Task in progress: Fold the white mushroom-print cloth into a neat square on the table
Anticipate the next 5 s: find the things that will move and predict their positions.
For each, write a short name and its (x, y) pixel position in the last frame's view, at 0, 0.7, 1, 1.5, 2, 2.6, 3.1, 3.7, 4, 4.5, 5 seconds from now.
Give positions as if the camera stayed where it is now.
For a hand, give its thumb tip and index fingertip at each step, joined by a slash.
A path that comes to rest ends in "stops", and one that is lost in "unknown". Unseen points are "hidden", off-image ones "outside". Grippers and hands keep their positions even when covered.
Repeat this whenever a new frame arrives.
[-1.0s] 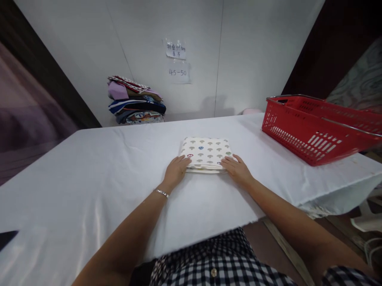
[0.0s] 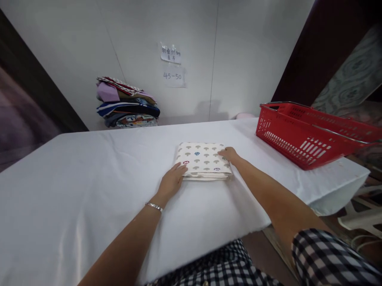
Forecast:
left hand: (179, 176)/(188, 169) (180, 175)/(188, 168) (179, 174)/(187, 166) (184, 179)/(188, 170) (184, 176)/(188, 170) (187, 172)/(190, 167) (185, 171)/(189, 166) (183, 174)/(189, 169) (180, 174)/(187, 168) (176, 176)/(185, 168) (174, 178)/(179, 165)
right hand: (218, 151)/(222, 152) (225, 166)/(222, 164) (212, 175)/(208, 169) (211, 181)/(206, 171) (211, 179)/(207, 178) (211, 173)/(208, 173) (211, 173)/(208, 173) (211, 175)/(207, 174) (211, 176)/(207, 176) stops

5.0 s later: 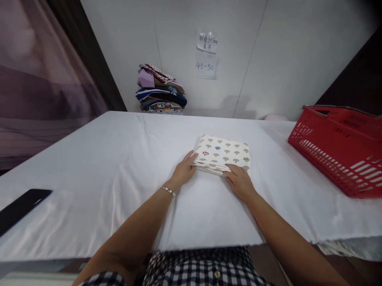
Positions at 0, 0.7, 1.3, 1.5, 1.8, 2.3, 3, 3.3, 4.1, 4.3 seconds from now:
white mushroom-print cloth: (222, 155) (222, 156) (220, 155) (219, 156) (220, 156) (220, 157) (219, 154) (222, 161) (235, 160) (236, 164)
left hand: (192, 167)/(198, 155) (201, 166)/(203, 160) (210, 173)/(214, 172) (209, 175)/(214, 172) (213, 183)/(214, 170) (214, 186)/(213, 171) (214, 183)/(214, 168) (214, 182)/(214, 167) (199, 167)/(200, 159) (206, 165)/(205, 160)
right hand: (228, 176)/(223, 174) (228, 176)/(223, 174) (226, 175)/(222, 173) (226, 158)/(222, 157) (216, 154)/(215, 149) (207, 150)/(207, 142) unknown

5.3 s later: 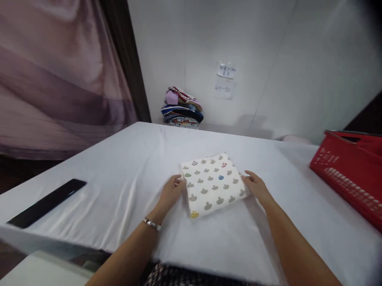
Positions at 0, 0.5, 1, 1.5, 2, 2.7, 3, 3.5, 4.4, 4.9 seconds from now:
white mushroom-print cloth: (213, 184) (214, 183) (216, 184) (229, 200) (229, 200) (236, 191) (234, 189) stops
left hand: (185, 180)/(182, 176) (198, 198)/(186, 185) (200, 206)/(189, 188) (226, 262)/(232, 231) (205, 182)/(205, 178) (218, 170)/(217, 167) (220, 172)/(220, 173) stops
right hand: (243, 176)/(243, 172) (240, 181)/(242, 173) (242, 180)/(246, 172) (256, 180)/(262, 174) (252, 179)/(258, 175) (229, 169)/(230, 173) (219, 173)/(224, 176) (216, 172)/(222, 175) (215, 172)/(222, 174) (222, 175)/(224, 174)

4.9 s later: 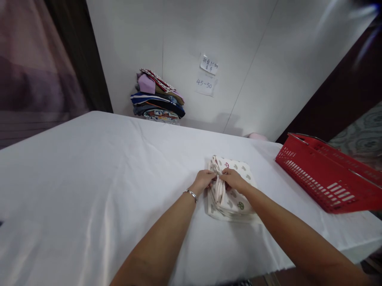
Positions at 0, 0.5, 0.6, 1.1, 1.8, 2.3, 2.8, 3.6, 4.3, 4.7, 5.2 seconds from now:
right hand: (220, 177)/(221, 176) (220, 176)/(221, 175) (219, 177)/(220, 174) (221, 165)/(220, 167) (211, 161)/(214, 165) (213, 161)/(216, 166) (214, 173)/(219, 174) (215, 177)/(217, 174) (216, 177)/(218, 173) (216, 175)/(218, 171) (213, 180)/(217, 174)

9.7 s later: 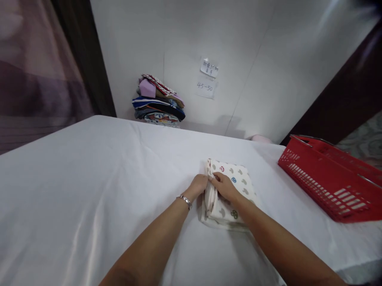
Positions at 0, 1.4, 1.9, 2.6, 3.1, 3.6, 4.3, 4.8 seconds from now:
white mushroom-print cloth: (229, 194) (241, 195) (237, 194) (239, 195) (242, 195) (241, 195) (243, 194) (242, 192)
left hand: (208, 177)/(208, 184) (218, 186)/(217, 190) (219, 185)/(217, 190) (219, 185)/(217, 190) (223, 187)/(220, 192) (225, 188)/(222, 193) (226, 188)/(223, 193) (229, 187)/(224, 191)
right hand: (211, 177)/(210, 178) (252, 183)/(253, 183) (241, 164)/(244, 165) (249, 171)/(251, 171) (265, 198)/(266, 191) (271, 202)/(271, 197) (279, 221)/(279, 205) (280, 219)/(276, 202)

